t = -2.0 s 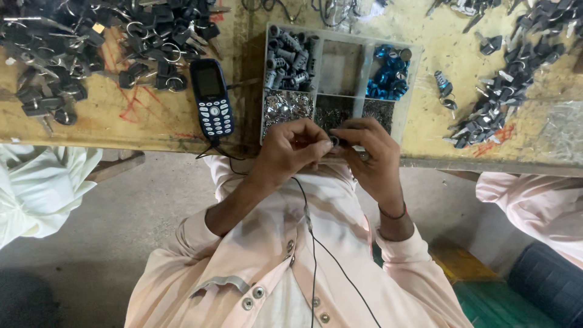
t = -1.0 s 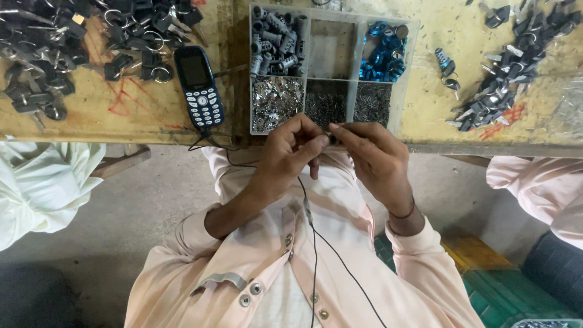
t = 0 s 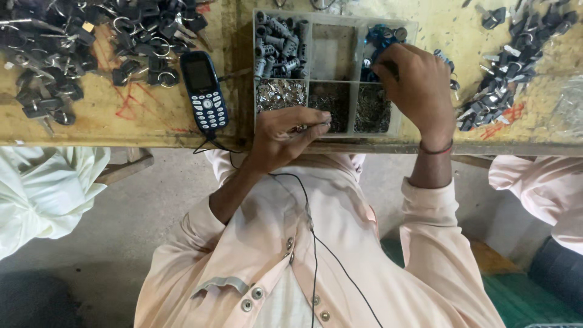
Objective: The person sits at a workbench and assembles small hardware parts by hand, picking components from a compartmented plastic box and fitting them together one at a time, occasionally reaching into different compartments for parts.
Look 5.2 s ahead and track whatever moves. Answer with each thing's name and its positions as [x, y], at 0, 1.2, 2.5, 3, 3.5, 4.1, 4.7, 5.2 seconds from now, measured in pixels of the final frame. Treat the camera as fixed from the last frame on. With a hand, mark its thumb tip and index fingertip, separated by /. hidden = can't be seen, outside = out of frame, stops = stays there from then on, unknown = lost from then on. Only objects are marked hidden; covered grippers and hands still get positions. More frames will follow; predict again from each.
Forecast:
grey lock cylinder: [322, 121] [327, 126] [334, 138] [337, 148] [336, 146] [328, 148] hidden hidden
blue lock cap: hidden [397, 40] [341, 137] [343, 149] [344, 146] hidden hidden hidden
black keys with blue-capped lock cylinder: [449, 67] [449, 67] [449, 67] [449, 67] [376, 113] [339, 132] hidden hidden
left hand: [323, 127]/[323, 118] [325, 132]/[326, 124] [333, 152]/[332, 147] [334, 151]/[343, 135] [330, 149]/[342, 132] [330, 156]/[331, 138] [287, 120]/[283, 117] [286, 119]/[277, 115]
right hand: [374, 67]/[382, 63] [398, 50]/[402, 40] [349, 138]/[355, 135] [400, 126]/[402, 110] [382, 137]/[408, 125] [327, 167]/[343, 133] [338, 116]/[343, 105] [334, 111]/[335, 103]

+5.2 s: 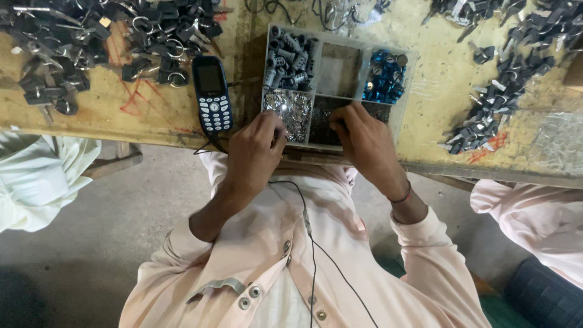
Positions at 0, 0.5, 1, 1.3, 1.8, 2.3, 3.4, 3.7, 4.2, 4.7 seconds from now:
small silver metal plate: hidden [287, 126] [318, 137] [328, 139] [328, 141] [328, 154] [334, 160] [335, 160] [330, 163] [308, 153]
left hand: [286, 130]/[279, 125] [287, 130]/[287, 125] [314, 144]/[318, 125] [320, 144]/[328, 132] [315, 151]/[326, 139] [323, 156]/[327, 154] [327, 157]/[331, 157] [330, 159]/[332, 157] [327, 165]/[330, 164] [305, 154]/[311, 154]
right hand: [333, 126]/[335, 119] [340, 124]/[339, 123] [349, 130]/[343, 132] [339, 138]/[334, 137] [330, 143]/[335, 142] [335, 154]/[335, 140] [336, 165]/[339, 165] [338, 168]/[342, 167] [329, 172]/[340, 163] [317, 82]/[320, 74]

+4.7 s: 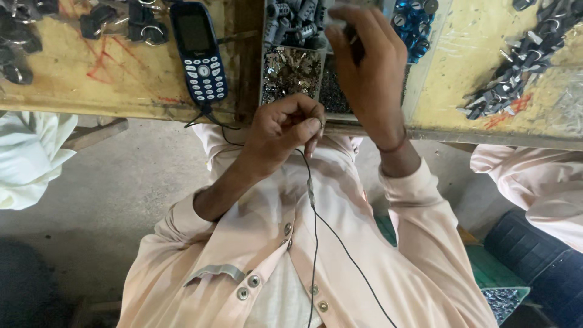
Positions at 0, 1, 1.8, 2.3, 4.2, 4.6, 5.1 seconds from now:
grey lock cylinder: hidden [332, 114] [332, 114] [335, 129] [332, 97] stops
pair of black keys on ring: hidden hidden hidden hidden hidden [394, 102] [363, 90]
left hand: [316, 123]/[321, 123] [325, 120]/[317, 122] [328, 129]/[326, 119] [329, 134]/[333, 125] [327, 100]/[346, 83] [328, 101]/[342, 81] [326, 99]/[340, 80]
right hand: [330, 32]/[335, 22] [346, 120]/[338, 108] [340, 126]/[342, 110] [410, 11]/[422, 18] outside [403, 92]/[407, 86] [363, 88]/[359, 75]

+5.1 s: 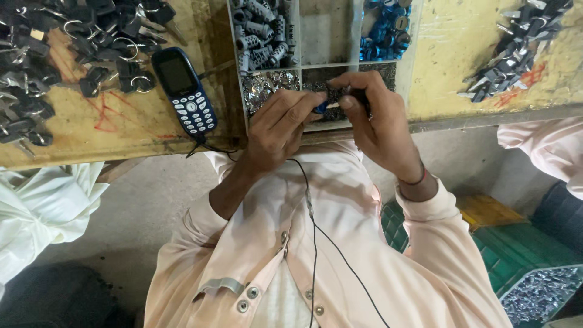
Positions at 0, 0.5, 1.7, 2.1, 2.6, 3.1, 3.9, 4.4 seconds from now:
grey lock cylinder: [312, 108] [324, 115] [321, 131] [327, 146] [323, 139] [319, 132] [338, 138] [456, 32]
blue lock cap: [320, 108] [330, 116] [329, 132] [335, 145] [331, 139] [328, 132] [347, 137] [449, 40]
pair of black keys on ring: [346, 97] [343, 113] [412, 130] [372, 125] [360, 130] [348, 134] [364, 139] [443, 56]
left hand: [312, 111]/[319, 94] [319, 122]/[326, 104] [320, 139]/[329, 121] [335, 150]/[334, 133] [334, 149]/[333, 130] [333, 143]/[329, 122] [333, 154]/[337, 139] [299, 129]/[292, 99]
right hand: [346, 95]/[340, 84] [343, 108]/[338, 68] [427, 107]/[413, 92] [381, 111]/[357, 90] [348, 137]/[344, 111] [342, 149]/[339, 104] [346, 145]/[358, 129] [456, 66]/[463, 59]

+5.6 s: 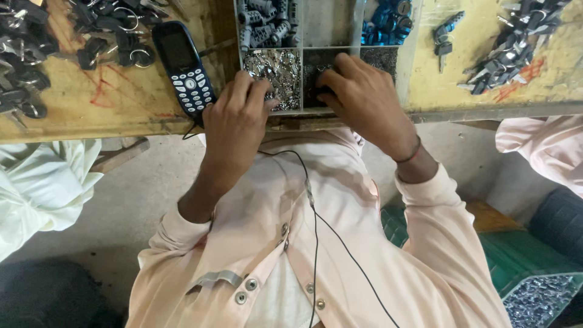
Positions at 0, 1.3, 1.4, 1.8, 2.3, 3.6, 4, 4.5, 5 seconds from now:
small silver metal plate: hidden [309, 99] [323, 99] [328, 98] [330, 112] [328, 142] [338, 143] [342, 160] [330, 154]
left hand: [275, 98]/[265, 94] [307, 104]/[308, 94] [315, 106]/[317, 94] [318, 104]/[323, 92] [322, 117]/[326, 105] [318, 142]/[323, 138] [336, 146]/[336, 138] [343, 169]/[344, 160] [329, 154]/[331, 141]
right hand: [331, 87]/[336, 78] [332, 92]/[349, 72] [334, 98]/[352, 80] [340, 101]/[359, 75] [338, 117]/[355, 74] [386, 88]/[315, 92] [379, 96]/[314, 113] [373, 123]/[323, 128] [324, 158]/[305, 135]

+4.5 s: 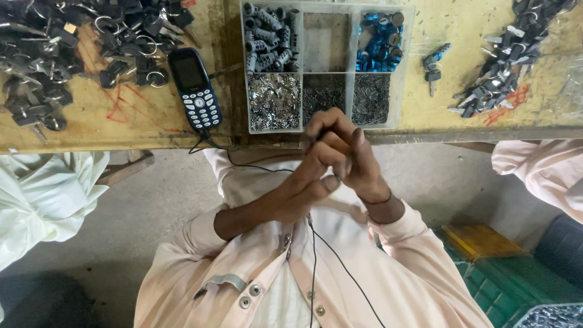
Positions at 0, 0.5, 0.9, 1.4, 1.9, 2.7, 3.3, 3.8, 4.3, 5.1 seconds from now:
small silver metal plate: [337, 177] [326, 170] [333, 174] [313, 156] [308, 154] [322, 164] hidden hidden [328, 164] [320, 118]
left hand: [338, 185]/[339, 176] [324, 170]/[326, 159] [330, 179]/[332, 170] [307, 154]/[312, 150] [308, 155]/[312, 149] [319, 167]/[323, 162] [335, 204]/[343, 194] [331, 204]/[333, 195] [323, 166]/[323, 160] [312, 119]/[316, 115]
right hand: [365, 143]/[320, 146] [321, 175]/[304, 153] [318, 175]/[299, 151] [318, 174]/[308, 168] [351, 165]/[316, 153] [368, 121]/[292, 129] [297, 175]/[297, 212] [363, 148]/[298, 190] [359, 111]/[334, 123] [367, 113]/[372, 108]

